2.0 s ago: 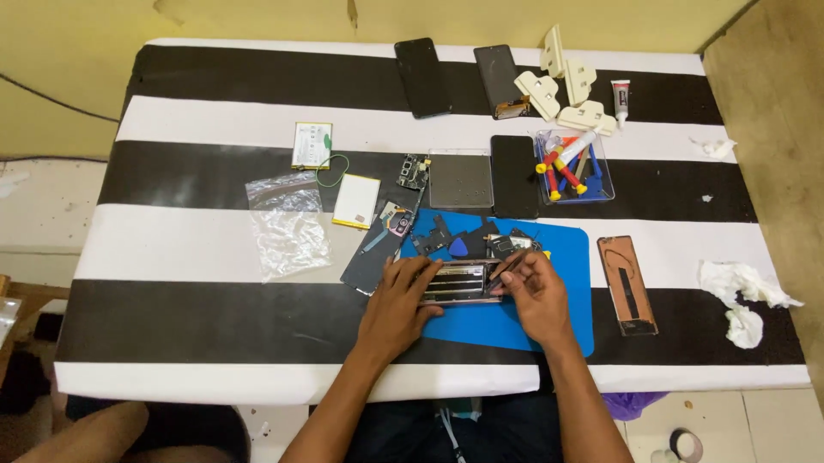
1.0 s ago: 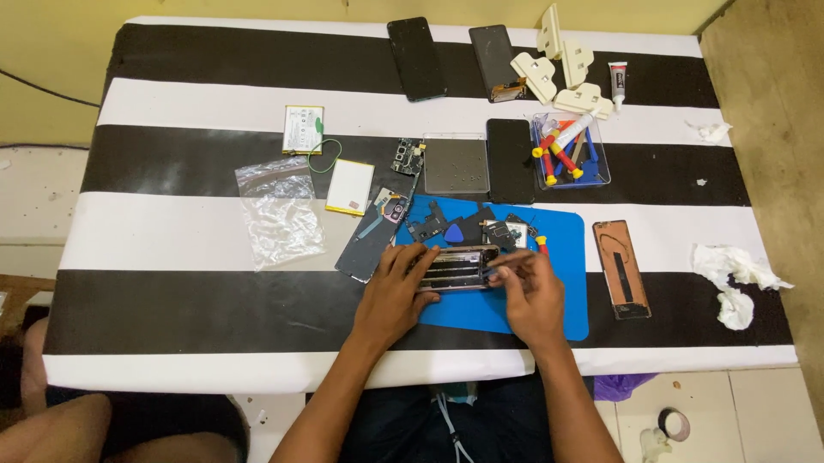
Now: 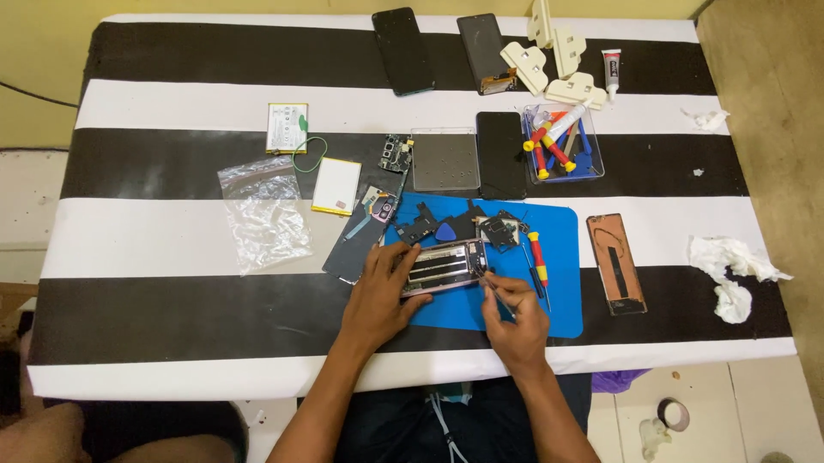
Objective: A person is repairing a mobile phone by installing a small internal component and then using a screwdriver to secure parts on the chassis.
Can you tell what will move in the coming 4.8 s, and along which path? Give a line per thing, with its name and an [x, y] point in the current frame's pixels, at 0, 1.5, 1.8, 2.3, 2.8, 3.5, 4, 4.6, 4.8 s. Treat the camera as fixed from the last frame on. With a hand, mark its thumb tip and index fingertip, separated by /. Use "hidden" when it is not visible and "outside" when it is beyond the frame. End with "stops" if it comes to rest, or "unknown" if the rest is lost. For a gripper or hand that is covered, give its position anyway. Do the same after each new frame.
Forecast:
metal tweezers: [500, 296] [537, 275] [518, 269] [492, 288] stops
red and yellow screwdriver: [539, 264] [539, 264] [539, 264] [545, 260] [536, 262] [527, 255] [499, 258] [490, 264] [478, 268]
right hand: [489, 287]/[496, 296] [522, 279]/[534, 277] [517, 268]/[533, 252] [530, 276]/[548, 270] [554, 286]/[559, 287] [511, 273]/[552, 217] [485, 265]/[534, 234] [483, 271]/[518, 242] [468, 273]/[491, 245]

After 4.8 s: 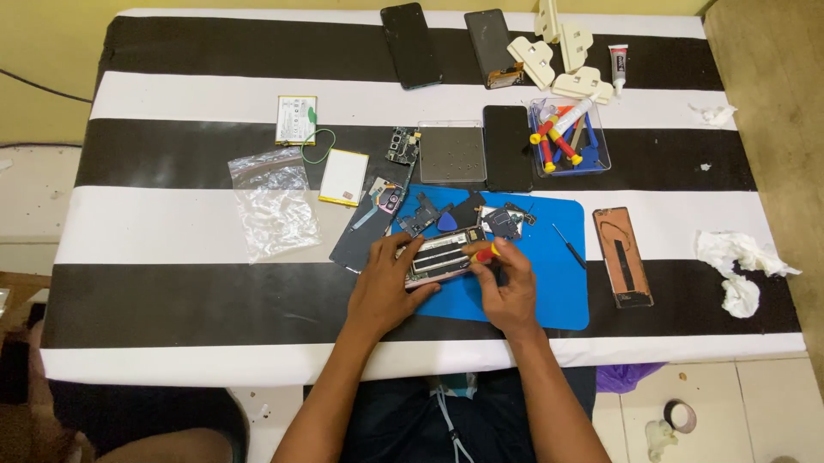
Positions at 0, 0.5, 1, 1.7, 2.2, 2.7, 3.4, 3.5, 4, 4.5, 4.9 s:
red and yellow screwdriver: [484, 255] [487, 258] [486, 255] [512, 250] [547, 260] [544, 249] stops
thin black screwdriver: [569, 246] [569, 246] [569, 246] [569, 246] [577, 239] [580, 235] [594, 234] [594, 233] [597, 242] [557, 244] [499, 229]
right hand: [474, 263]/[497, 235] [478, 265]/[494, 244] [479, 255]/[482, 241] [489, 252]/[500, 226] [533, 254]/[546, 230] [565, 255]/[569, 254] [567, 257]/[566, 251] [559, 257]/[567, 251] [572, 260]/[574, 259] [528, 262]/[520, 264] [492, 247]/[489, 254]

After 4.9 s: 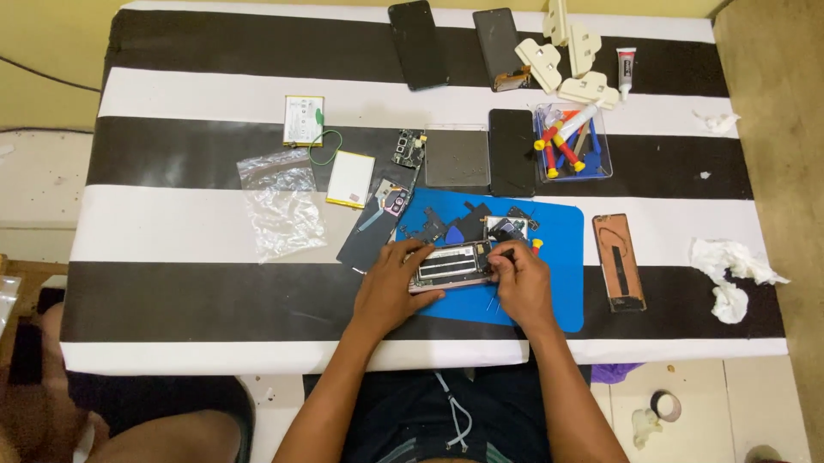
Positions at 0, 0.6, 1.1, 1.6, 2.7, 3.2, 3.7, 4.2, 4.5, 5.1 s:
thin black screwdriver: [503, 256] [496, 231] [487, 238] [487, 246] [513, 280] stops
left hand: [439, 296]/[431, 248] [439, 295]/[432, 248] [438, 295]/[433, 248] [437, 295]/[432, 248] [438, 295]/[431, 247] [460, 291]/[445, 241] [446, 295]/[428, 244] stops
right hand: [494, 252]/[491, 259] [494, 236]/[495, 245] [480, 227]/[490, 246] [483, 227]/[495, 248] [515, 279]/[501, 275] [504, 278]/[499, 279] stops

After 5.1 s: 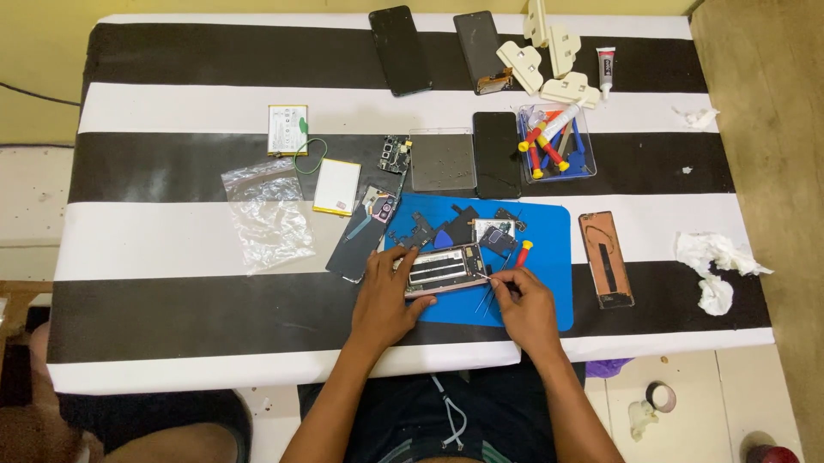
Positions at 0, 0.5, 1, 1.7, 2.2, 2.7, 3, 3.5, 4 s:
thin black screwdriver: [498, 280] [487, 274] [479, 275] [477, 274] [484, 278] [474, 181] [484, 147] [500, 293] [492, 283]
right hand: [495, 279]/[490, 279] [480, 277]/[475, 274] [481, 284]/[479, 274] [480, 280]/[477, 276] [485, 281]/[485, 274] [469, 190]/[470, 186] [483, 154]/[479, 152] [500, 298]/[496, 293] [485, 280]/[479, 278]

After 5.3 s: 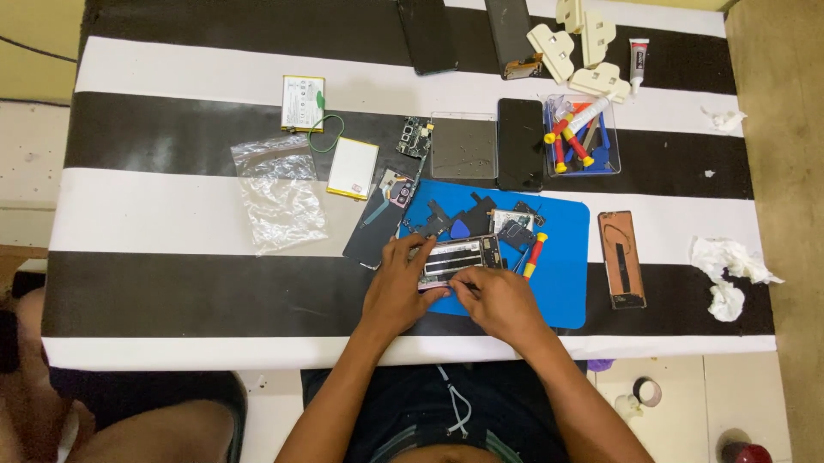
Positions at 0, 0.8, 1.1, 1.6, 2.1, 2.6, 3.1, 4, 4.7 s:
thin black screwdriver: [457, 284] [432, 306] [470, 302] [477, 288] [464, 290] [464, 289] [469, 291] [463, 287] [517, 271]
left hand: [442, 293]/[433, 239] [426, 282]/[430, 241] [440, 291]/[428, 241] [438, 293]/[434, 242] [437, 292]/[431, 241] [438, 293]/[432, 243] [439, 292]/[432, 242] [440, 292]/[436, 245] [447, 281]/[446, 274]
right hand: [458, 285]/[453, 281] [429, 310]/[424, 300] [466, 306]/[471, 292] [478, 288]/[474, 295] [466, 299]/[464, 298] [466, 298]/[466, 296] [470, 295]/[467, 292] [464, 296]/[465, 292] [518, 275]/[515, 272]

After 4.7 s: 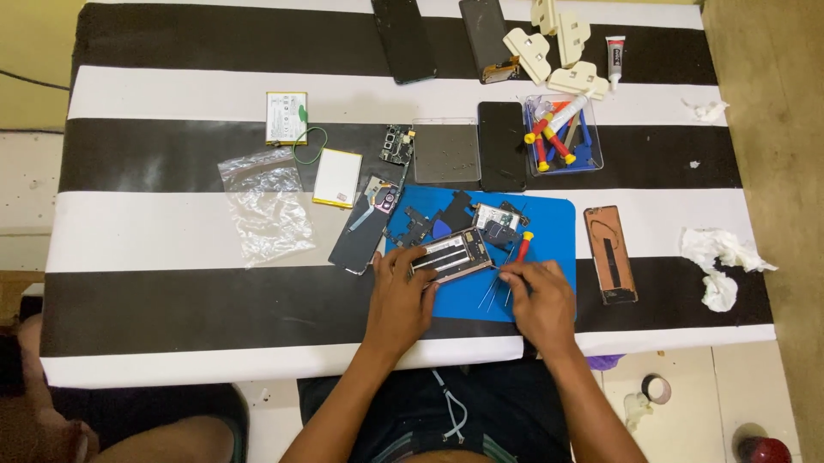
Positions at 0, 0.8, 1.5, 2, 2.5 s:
thin black screwdriver: [503, 270] [502, 259] [495, 239] [495, 246] [495, 258]
left hand: [434, 284]/[433, 277] [435, 275]/[430, 277] [441, 280]/[433, 281] [447, 284]/[424, 246] [446, 284]/[425, 245]
right hand: [505, 275]/[501, 271] [509, 257]/[501, 259] [507, 246]/[498, 248] [505, 254]/[496, 255] [514, 261]/[497, 261]

